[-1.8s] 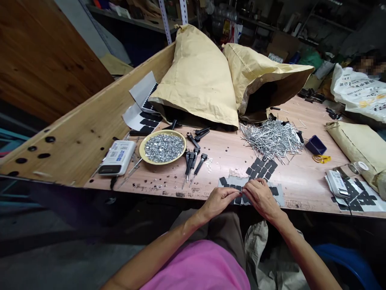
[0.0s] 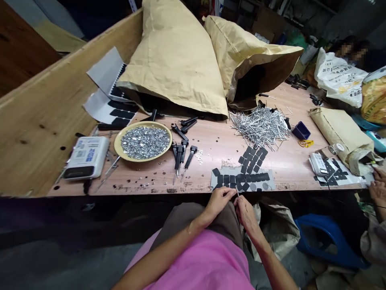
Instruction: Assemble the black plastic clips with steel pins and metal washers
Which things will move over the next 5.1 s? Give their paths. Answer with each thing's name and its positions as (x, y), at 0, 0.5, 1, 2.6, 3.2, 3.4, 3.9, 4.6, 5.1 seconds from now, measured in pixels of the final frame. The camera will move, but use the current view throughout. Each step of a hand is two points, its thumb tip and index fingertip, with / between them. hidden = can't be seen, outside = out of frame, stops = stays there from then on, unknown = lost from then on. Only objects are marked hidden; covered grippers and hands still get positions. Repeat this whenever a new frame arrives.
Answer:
black plastic clip with steel pin: (239, 205) (254, 209) (244, 210) hidden hidden hidden hidden hidden hidden
black plastic clip with steel pin: (189, 159) (189, 159) (189, 159) (188, 148) (184, 178) (185, 179) (195, 173) (202, 176) (204, 175)
left hand: (235, 189)/(238, 193) (206, 172)/(209, 170) (203, 171)/(207, 169) (191, 153)/(191, 152) (197, 171)/(195, 156) (199, 168)/(201, 163) (211, 163)/(214, 164) (215, 165)/(218, 164) (216, 170)/(221, 168)
right hand: (240, 197)/(236, 205) (250, 197)/(247, 205) (241, 197)/(238, 205) unknown

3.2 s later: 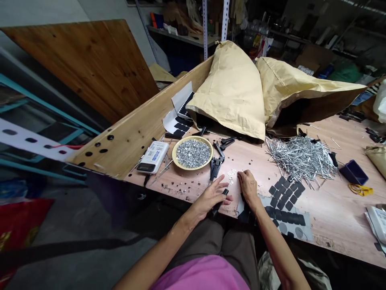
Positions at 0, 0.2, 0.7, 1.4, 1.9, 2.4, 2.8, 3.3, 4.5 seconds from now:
black plastic clip with steel pin: (220, 201) (219, 202) (229, 199) (234, 204) (237, 204) (238, 209) (241, 208) (242, 211) (245, 221)
left hand: (229, 195)/(227, 178) (230, 191)/(232, 186) (244, 191)/(244, 190) (247, 194)/(247, 191) (249, 200)/(251, 198) (252, 206)/(254, 207) (250, 206)/(254, 204) (252, 209)/(254, 210) (256, 218)/(257, 226)
right hand: (240, 174)/(237, 176) (242, 177)/(237, 179) (245, 184)/(248, 183) (247, 197)/(245, 193) (251, 196)/(248, 194) (255, 202)/(249, 201) (255, 202)/(251, 203) (258, 207)/(253, 207) (263, 219)/(256, 217)

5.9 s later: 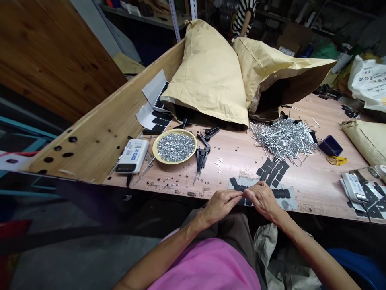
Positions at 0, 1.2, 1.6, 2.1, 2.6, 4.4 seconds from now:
black plastic clip with steel pin: (234, 199) (234, 200) (242, 215) (245, 233) hidden hidden
left hand: (242, 197)/(248, 196) (242, 188)/(243, 190) (246, 193)/(245, 194) (238, 201)/(241, 203) (214, 181)/(218, 179) (201, 161)/(200, 157)
right hand: (246, 190)/(247, 199) (253, 186)/(251, 199) (240, 202)/(236, 198) (244, 211)/(240, 220) unknown

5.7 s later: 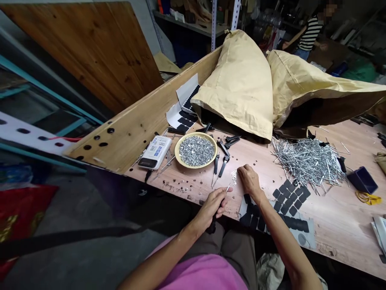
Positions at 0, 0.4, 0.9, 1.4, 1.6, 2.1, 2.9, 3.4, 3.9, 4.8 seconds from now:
black plastic clip with steel pin: (215, 215) (220, 209) (232, 213) (235, 218) (235, 223) (242, 225) (245, 228) (247, 216) (246, 211) (249, 222)
left hand: (230, 192)/(232, 189) (238, 191)/(238, 185) (247, 202)/(247, 193) (247, 214)/(251, 204) (248, 219)/(253, 215) (252, 222)/(257, 220) (255, 224)/(258, 225) (258, 209)/(259, 205) unknown
right hand: (240, 171)/(236, 172) (243, 178)/(245, 177) (252, 194)/(255, 191) (253, 207)/(250, 204) (254, 213)/(249, 211) (259, 218)/(253, 217) (260, 214)/(257, 225) (262, 194)/(255, 196) (261, 196)/(252, 198) (265, 221)/(256, 215)

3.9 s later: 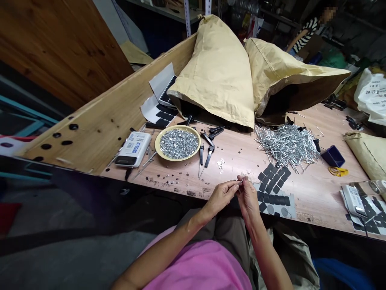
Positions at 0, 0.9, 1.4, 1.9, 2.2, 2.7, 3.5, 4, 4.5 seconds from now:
black plastic clip with steel pin: (231, 192) (232, 199) (228, 204) (230, 204) (232, 199) (233, 200) (235, 197) (238, 200) (240, 201)
right hand: (245, 177)/(238, 181) (248, 197)/(240, 194) (249, 199)/(242, 198) (250, 205)/(239, 202) (249, 195)/(242, 193) (249, 199)/(242, 195) (250, 184)/(248, 193) (250, 186)/(249, 198) (254, 185)/(252, 199)

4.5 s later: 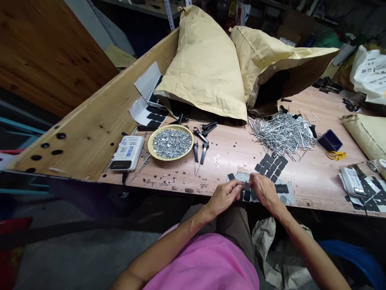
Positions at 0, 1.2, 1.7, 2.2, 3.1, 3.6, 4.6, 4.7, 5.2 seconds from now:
black plastic clip with steel pin: (236, 192) (254, 218) (241, 220) (239, 222) (241, 228) hidden hidden hidden hidden
black plastic clip with steel pin: (203, 155) (203, 155) (203, 155) (203, 155) (203, 155) (210, 156) (200, 199) (199, 200) (197, 194)
left hand: (242, 186)/(245, 188) (219, 184)/(226, 181) (210, 178)/(214, 175) (209, 177)/(214, 174) (203, 164)/(202, 160) (205, 165)/(206, 164) (207, 171)/(209, 173) (210, 174)/(209, 176) (209, 169)/(212, 170)
right hand: (249, 175)/(249, 189) (254, 208)/(248, 214) (245, 209)/(244, 218) (243, 208)/(240, 214) (242, 207)/(242, 215) (286, 229)/(289, 220) (223, 164)/(220, 164) (222, 161)/(219, 162) (224, 165)/(220, 168)

